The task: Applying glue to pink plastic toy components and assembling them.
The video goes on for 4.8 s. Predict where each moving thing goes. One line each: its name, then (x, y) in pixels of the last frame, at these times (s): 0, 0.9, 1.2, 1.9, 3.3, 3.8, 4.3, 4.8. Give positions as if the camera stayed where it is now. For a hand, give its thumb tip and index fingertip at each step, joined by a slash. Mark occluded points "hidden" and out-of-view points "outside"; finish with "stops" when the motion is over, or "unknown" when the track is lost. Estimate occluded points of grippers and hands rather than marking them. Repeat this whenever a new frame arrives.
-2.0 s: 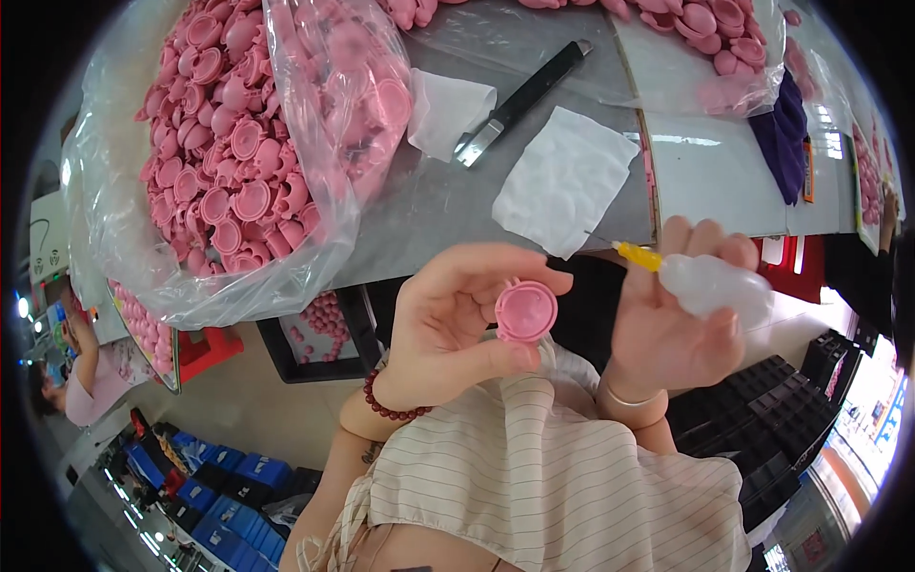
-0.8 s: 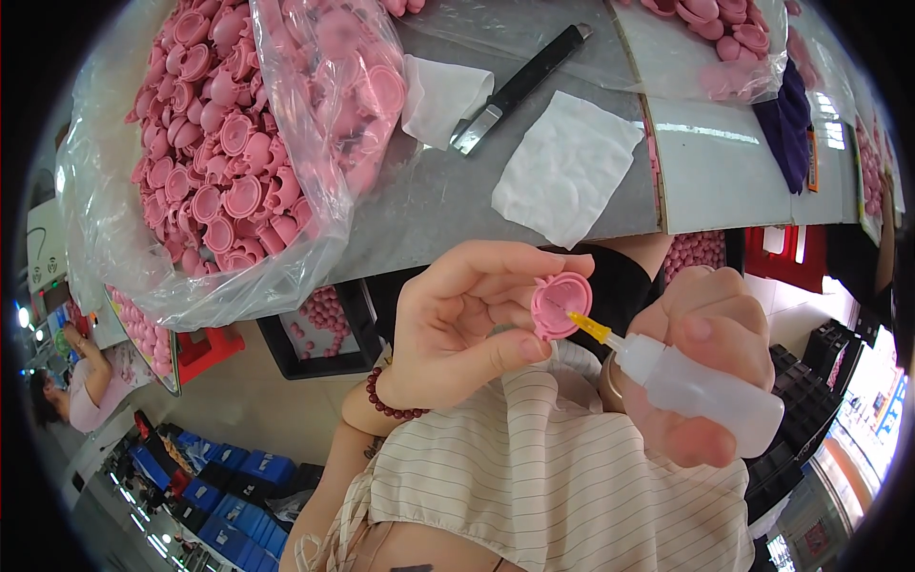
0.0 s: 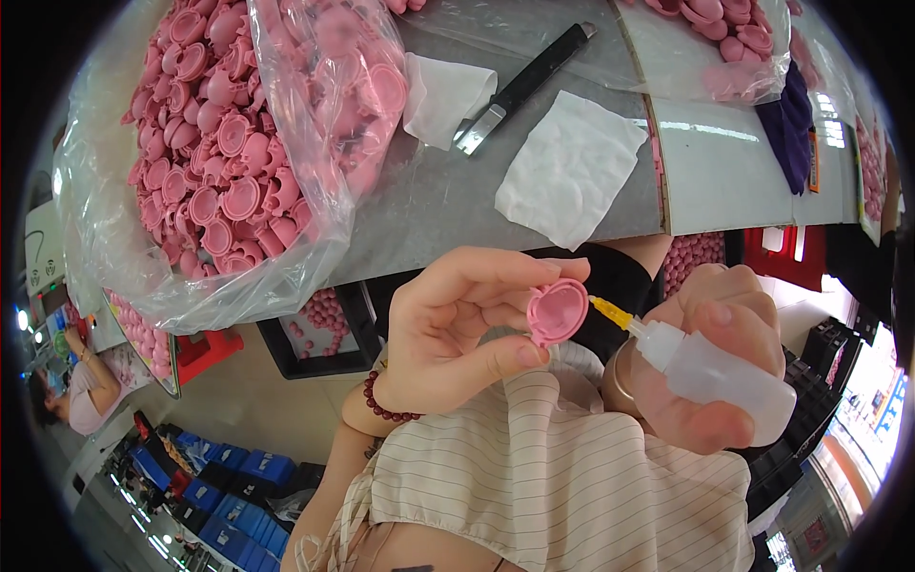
glue bottle with yellow needle tip: (712, 378) (770, 350) (772, 142) hidden (777, 142) stops
pink rimmed toy half-shell: (558, 310) (545, 296) (504, 291) (487, 314) (516, 298) (558, 306) (568, 299) (547, 313)
pink domed toy half-shell: hidden hidden hidden hidden (702, 192) (589, 302) (583, 302) (553, 324)
left hand: (548, 377)/(536, 265) (528, 344)/(510, 260) (491, 342)/(485, 232) (468, 361)/(474, 248) (499, 350)/(504, 240) (552, 339)/(558, 262) (567, 346)/(571, 262) (560, 374)/(556, 274)
right hand: (708, 488)/(717, 324) (789, 396)/(801, 277) (769, 150)/(801, 142) (673, 11)/outside (711, 214)/(720, 170) (578, 331)/(600, 271) (577, 317)/(595, 283) (719, 277)/(741, 268)

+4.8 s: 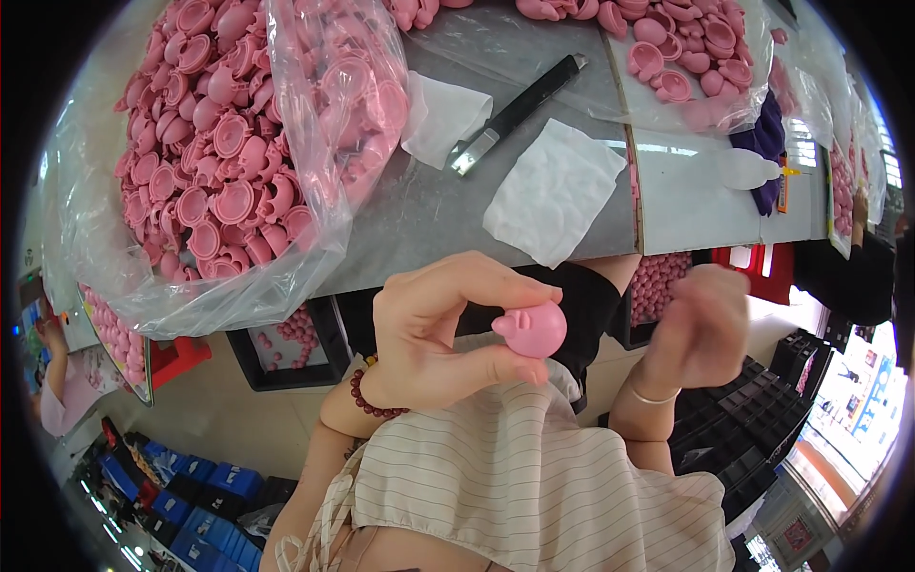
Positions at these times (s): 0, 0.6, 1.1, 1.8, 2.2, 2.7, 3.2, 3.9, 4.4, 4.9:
glue bottle with yellow needle tip: (745, 169) (780, 217) (728, 193) (722, 193) (724, 197) (724, 201) (708, 260) (719, 289) (689, 309) (695, 314)
pink rimmed toy half-shell: (530, 323) (508, 308) (460, 384) hidden hidden hidden hidden hidden hidden hidden
pink domed toy half-shell: (536, 333) (510, 306) (461, 382) hidden hidden hidden hidden hidden hidden hidden
pink rimmed toy half-shell: hidden hidden hidden hidden hidden hidden (464, 317) (554, 305) (565, 303) (562, 309)
left hand: (541, 380)/(540, 288) (480, 363)/(521, 254) (443, 440)/(463, 320) (109, 276)/(94, 259) (90, 270)/(82, 254) (177, 240)/(168, 240) (465, 360)/(448, 322) (540, 343)/(549, 262) (550, 360)/(548, 258) (551, 366)/(546, 266)
right hand: (686, 291)/(707, 284) (767, 194)/(773, 178) (738, 189)/(722, 162) (735, 192)/(712, 161) (735, 196)/(713, 165) (734, 199)/(713, 168) (737, 281)/(708, 202) (773, 307)/(713, 246) (754, 316)/(680, 266) (756, 327)/(689, 268)

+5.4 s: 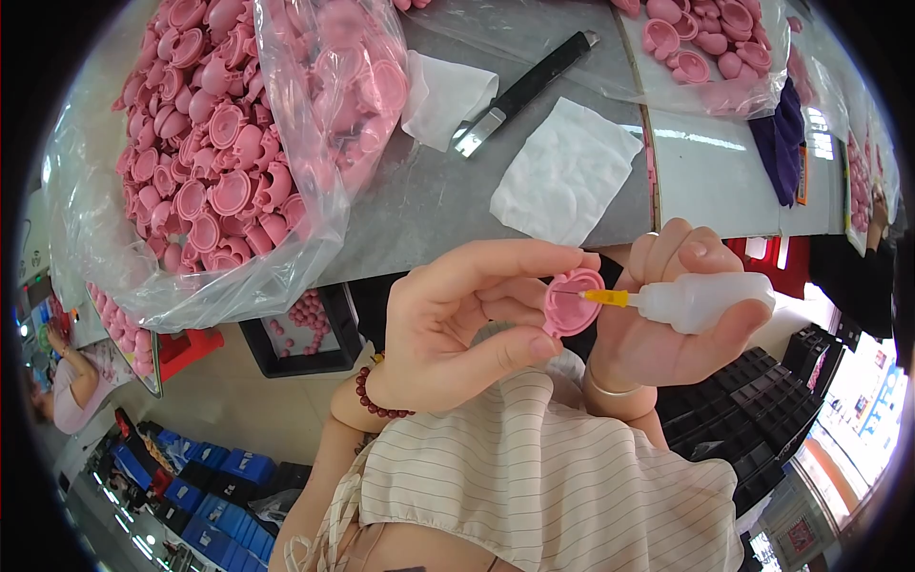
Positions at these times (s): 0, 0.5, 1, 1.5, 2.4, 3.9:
glue bottle with yellow needle tip: (703, 300) (711, 293) (705, 334) (730, 339) (785, 161) (785, 161)
pink rimmed toy half-shell: (572, 301) (570, 299) (552, 283) (554, 275) (548, 287) (570, 270)
right hand: (769, 320)/(693, 241) (777, 332)/(696, 248) (753, 393)/(692, 280) (773, 390)/(737, 310) (666, 45)/(655, 8) (585, 311)/(599, 308)

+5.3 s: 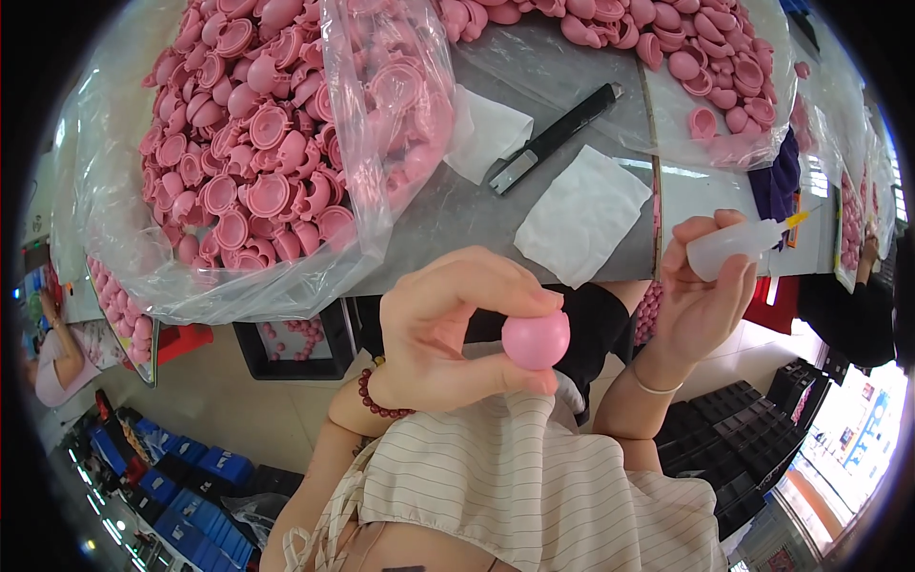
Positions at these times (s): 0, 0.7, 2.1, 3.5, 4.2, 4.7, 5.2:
glue bottle with yellow needle tip: (732, 247) (720, 252) (609, 338) hidden (609, 333) stops
pink rimmed toy half-shell: (535, 336) (113, 313) hidden hidden hidden hidden hidden
pink domed toy half-shell: (536, 340) (114, 314) hidden hidden hidden hidden hidden
orange lighter: (793, 225) hidden (801, 254) (644, 229) (646, 227) (810, 229) (795, 226)
left hand: (542, 399)/(534, 298) (124, 306)/(102, 297) (584, 342)/(610, 334) unknown
right hand: (757, 258)/(727, 209) (735, 252)/(708, 208) (807, 236)/(793, 213) (655, 225)/(666, 248) (656, 226)/(666, 249) (805, 222)/(804, 217) (821, 230)/(832, 222)

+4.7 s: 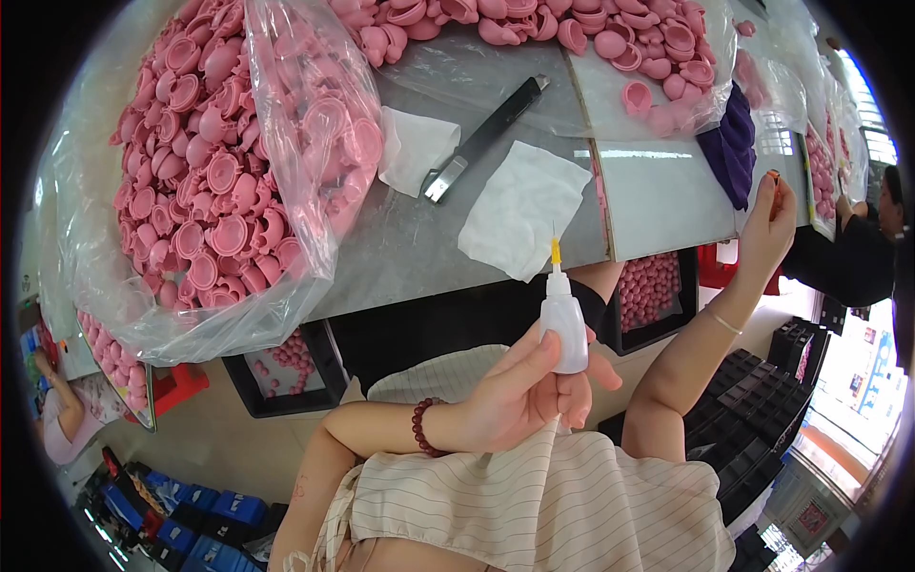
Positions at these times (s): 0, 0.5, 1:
glue bottle with yellow needle tip: (562, 326) (562, 321) (612, 298)
left hand: (543, 329)/(590, 331) (543, 325)/(587, 328) (608, 316)/(627, 291)
right hand: (768, 178)/(768, 173) (786, 183)/(797, 172) (625, 303)/(602, 281)

